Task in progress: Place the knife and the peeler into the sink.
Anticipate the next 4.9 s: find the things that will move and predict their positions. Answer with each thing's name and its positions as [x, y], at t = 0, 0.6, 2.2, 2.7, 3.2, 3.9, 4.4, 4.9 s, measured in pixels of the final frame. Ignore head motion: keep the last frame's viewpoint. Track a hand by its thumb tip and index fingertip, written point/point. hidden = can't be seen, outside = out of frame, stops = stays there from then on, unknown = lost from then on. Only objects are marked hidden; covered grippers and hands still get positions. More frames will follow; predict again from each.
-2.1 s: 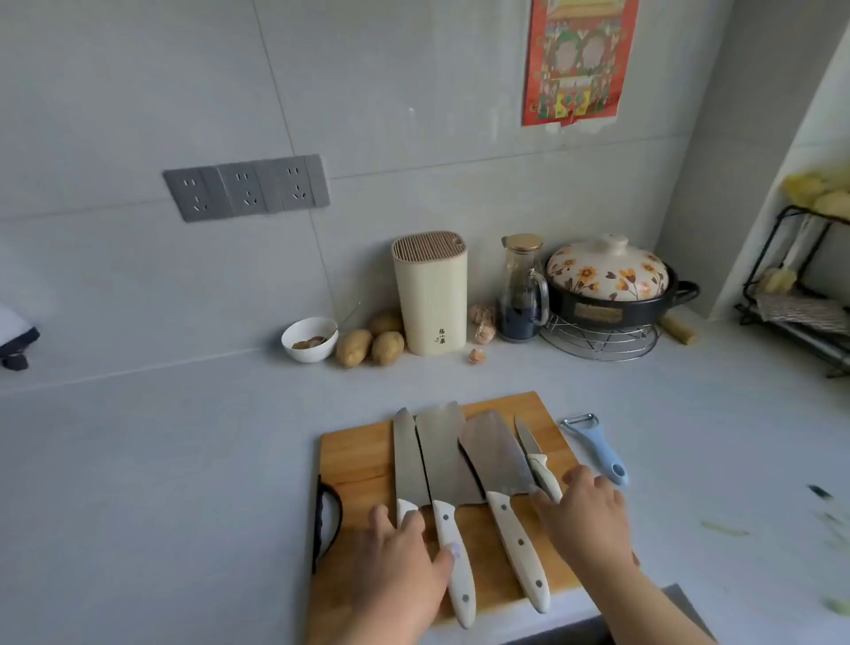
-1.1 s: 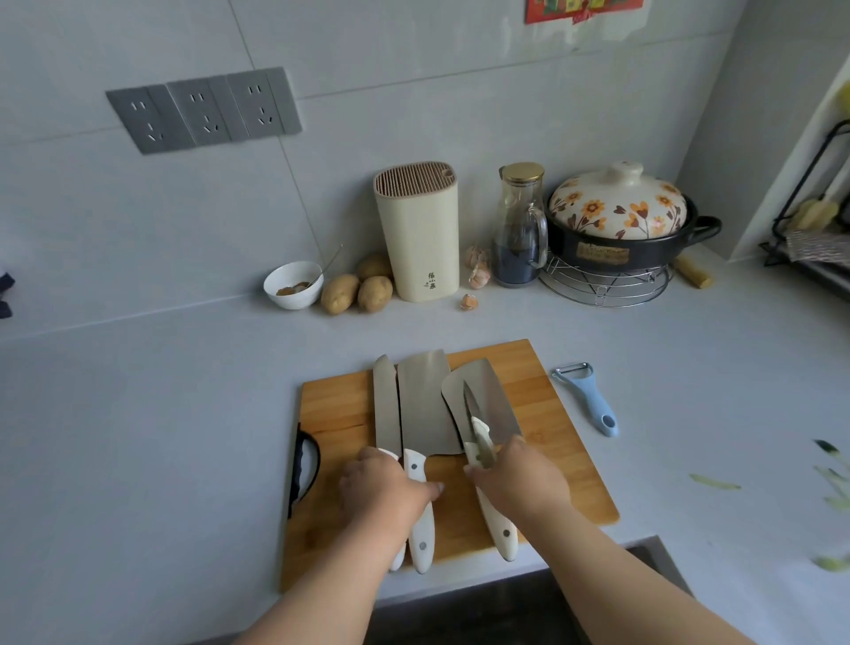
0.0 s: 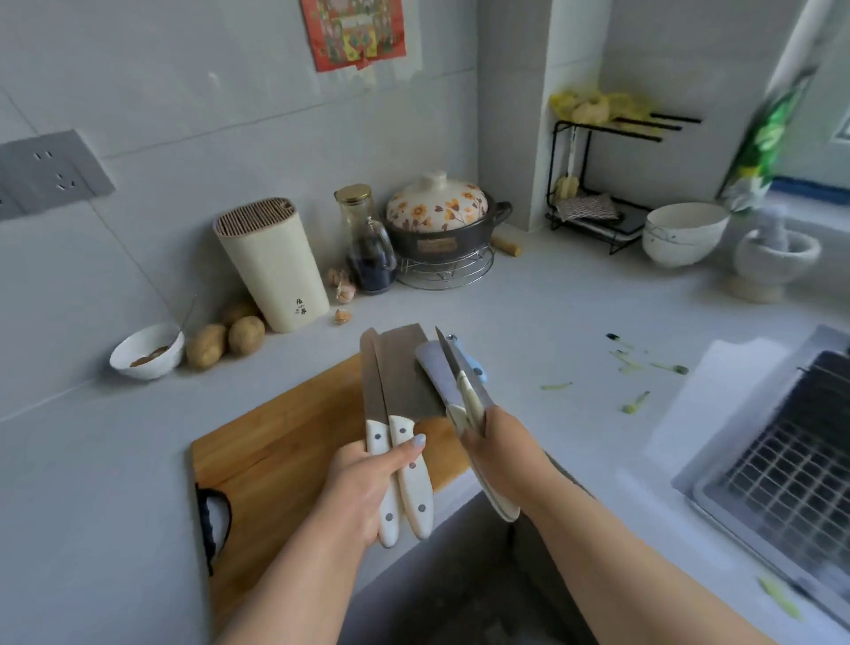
white-handled slicing knife and square cleaver: [394, 415] [828, 505] outside outside stops
white-handled curved cleaver: [461, 406] outside outside outside stops
small white-handled paring knife: [464, 382] outside outside outside outside stops
left hand: [427, 436]/[416, 447] outside/[833, 573] outside unknown
right hand: [458, 414]/[476, 441] outside outside outside outside outside [697, 412]/[695, 409] [640, 400]/[635, 400]

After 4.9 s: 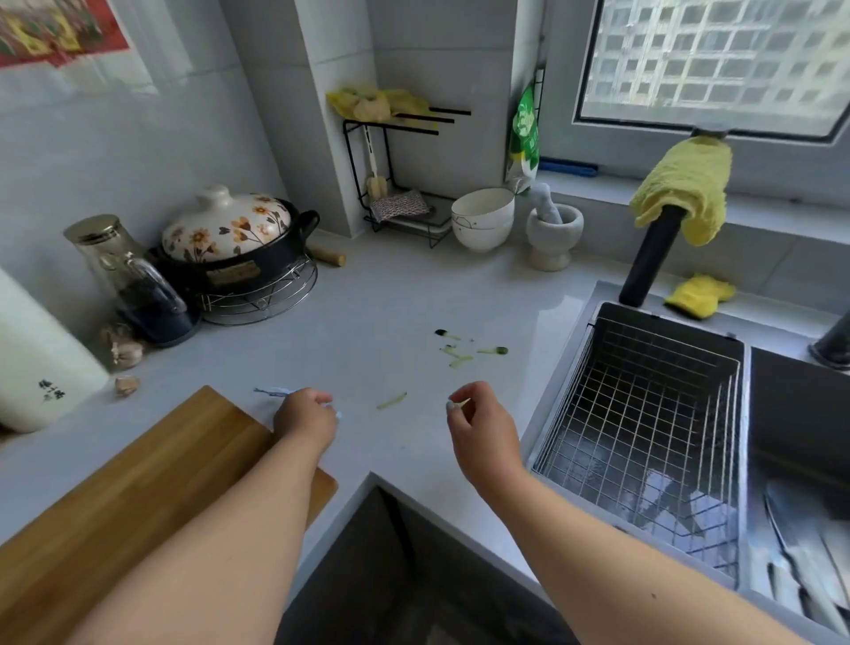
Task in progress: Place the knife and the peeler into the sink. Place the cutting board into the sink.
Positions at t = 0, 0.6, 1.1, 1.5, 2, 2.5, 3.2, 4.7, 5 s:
light blue peeler: [295, 399] [710, 375] outside outside outside hidden hidden hidden hidden
wooden cutting board: [146, 512] [146, 512] [146, 512] [146, 512] [146, 512] [146, 512] [122, 605] outside outside
left hand: [327, 408]/[329, 397] [636, 413]/[624, 395] outside [834, 508]/[849, 504] [687, 476]/[698, 468] [294, 505]/[304, 490] outside [675, 347]/[660, 364] [818, 363]/[807, 383]
right hand: [454, 399]/[451, 400] [674, 398]/[660, 412] outside outside [818, 463]/[804, 437] [433, 447]/[426, 423] [237, 489]/[277, 442] outside outside

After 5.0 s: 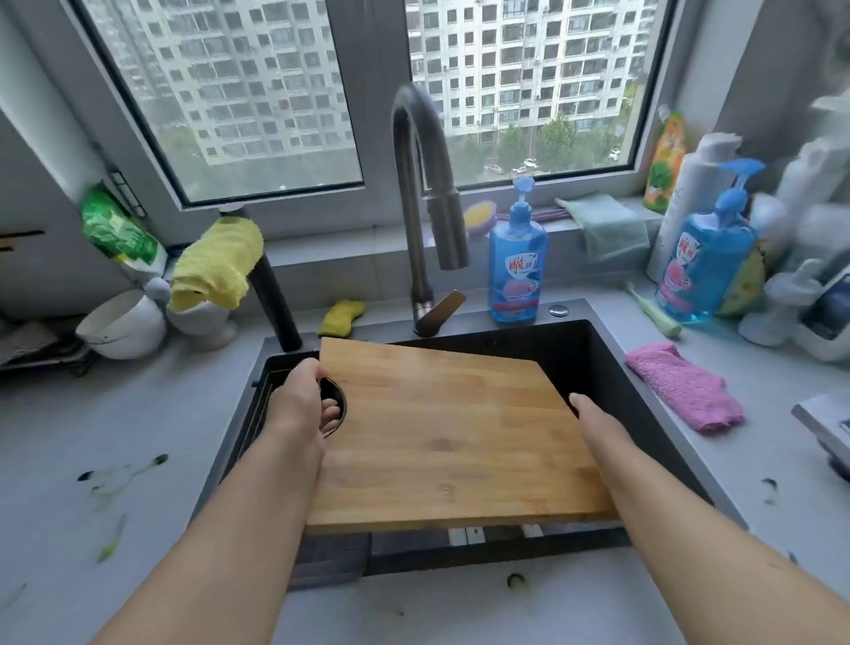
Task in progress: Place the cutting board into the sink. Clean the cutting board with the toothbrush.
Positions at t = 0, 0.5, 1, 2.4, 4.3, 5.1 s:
wooden cutting board: [449, 436] [502, 433] [506, 452] [500, 430] stops
light green toothbrush: [653, 313] [653, 313] [653, 313] [653, 313] [533, 355] [524, 355]
left hand: [327, 370]/[334, 385] [418, 377]/[415, 404] [427, 422]/[392, 437] [478, 391]/[466, 394] unknown
right hand: [574, 388]/[579, 421] [602, 405]/[596, 433] [599, 412]/[600, 443] [556, 367]/[563, 372] [553, 352]/[543, 340] [543, 345]/[528, 342]

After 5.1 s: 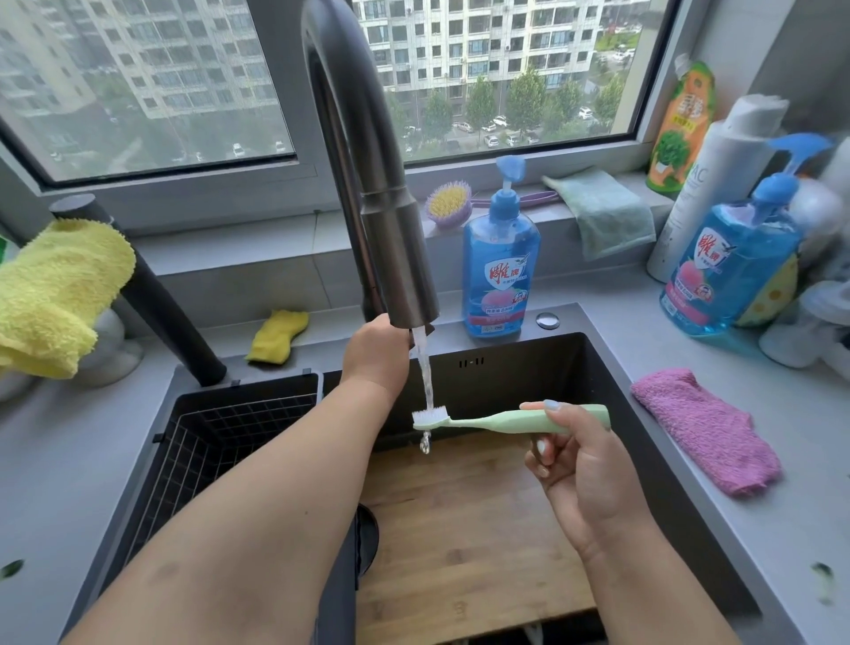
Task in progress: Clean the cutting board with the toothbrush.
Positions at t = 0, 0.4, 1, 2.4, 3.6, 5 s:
light green toothbrush: [514, 420] [518, 431] [583, 329] [592, 228] [553, 485] [469, 529]
right hand: [541, 408]/[520, 405] [544, 419]/[524, 411] [607, 321]/[591, 316] [613, 233]/[607, 224] [589, 501]/[560, 487] [485, 538]/[471, 496]

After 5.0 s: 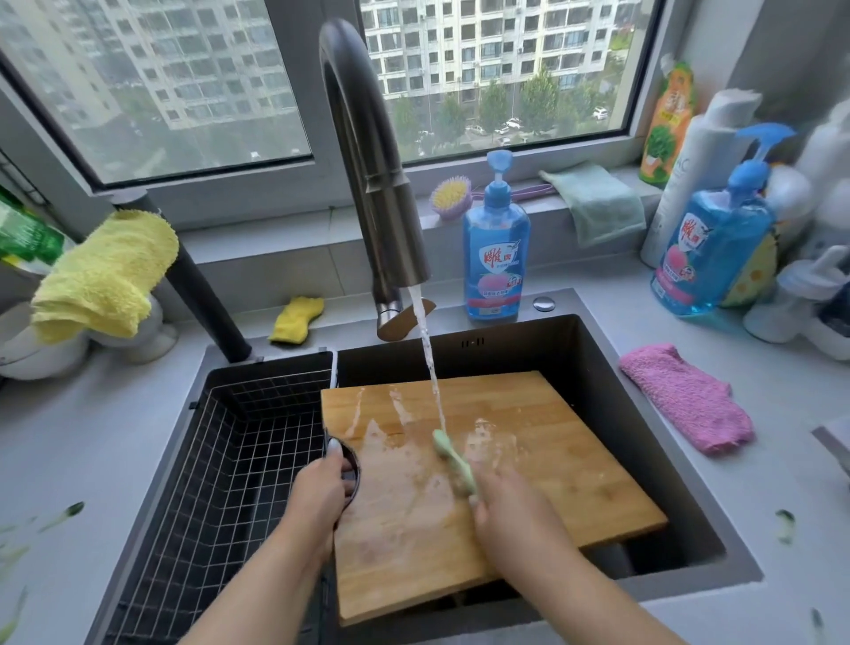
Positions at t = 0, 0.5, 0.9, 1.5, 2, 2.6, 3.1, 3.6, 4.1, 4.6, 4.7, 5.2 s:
wooden cutting board: [471, 481] [467, 482] [463, 489] [459, 489] [458, 492] [451, 463] [423, 458] [418, 453] [423, 447] stops
light green toothbrush: [464, 473] [439, 445] [436, 419] [357, 427] [496, 418] [437, 475] [398, 535] [448, 506] [401, 539] [387, 520] [464, 480] [460, 470]
left hand: [336, 437]/[358, 464] [329, 437]/[350, 465] [332, 443]/[352, 467] [327, 443]/[351, 468] [327, 445]/[349, 468] [323, 436]/[344, 458] [305, 426]/[326, 448] [305, 420]/[329, 442] [306, 407]/[327, 431] [308, 401]/[327, 425] stops
right hand: [477, 481]/[466, 449] [458, 457]/[449, 428] [448, 432]/[441, 418] [376, 439]/[368, 405] [507, 430]/[506, 411] [448, 494]/[445, 446] [407, 556]/[397, 500] [459, 520]/[449, 470] [410, 553]/[398, 500] [397, 531]/[386, 489] [468, 488]/[461, 457] [464, 476]/[451, 448]

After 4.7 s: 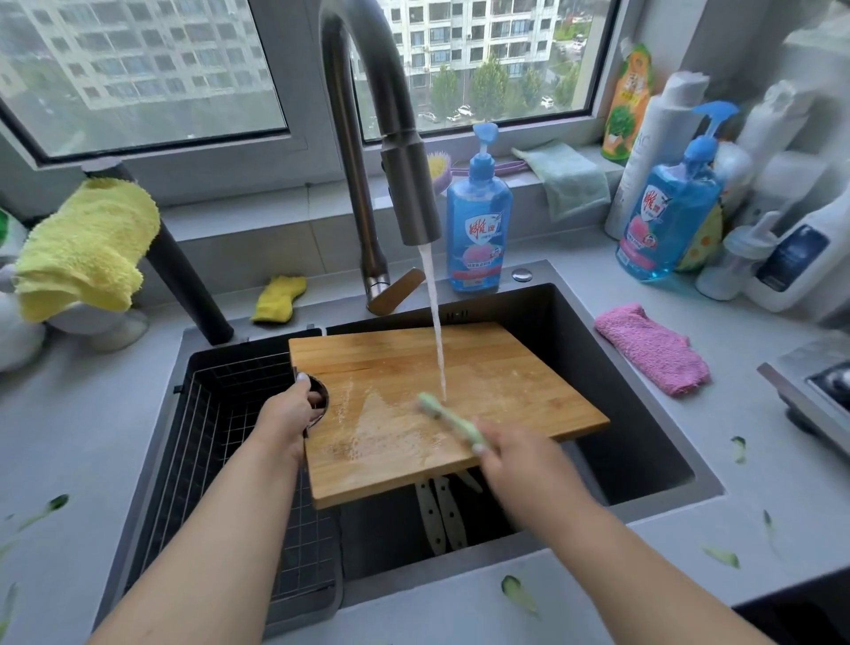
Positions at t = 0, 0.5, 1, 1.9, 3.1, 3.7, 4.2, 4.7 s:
wooden cutting board: [432, 403] [431, 403] [420, 412] [402, 430] [474, 427] [476, 431] [470, 416] [467, 417]
light green toothbrush: [470, 432] [465, 423] [470, 442] [458, 416] [475, 431] [478, 423] [481, 443] [454, 458]
left hand: [303, 375]/[323, 398] [303, 373]/[321, 396] [296, 380]/[315, 406] [268, 397]/[290, 420] [385, 379]/[394, 399] [385, 378]/[408, 410] [372, 371]/[388, 398] [360, 382]/[383, 408]
right hand: [476, 438]/[464, 412] [471, 427]/[455, 405] [481, 445]/[473, 432] [472, 423]/[466, 413] [475, 438]/[474, 409] [479, 428]/[481, 400] [488, 454]/[481, 416] [459, 467]/[438, 428]

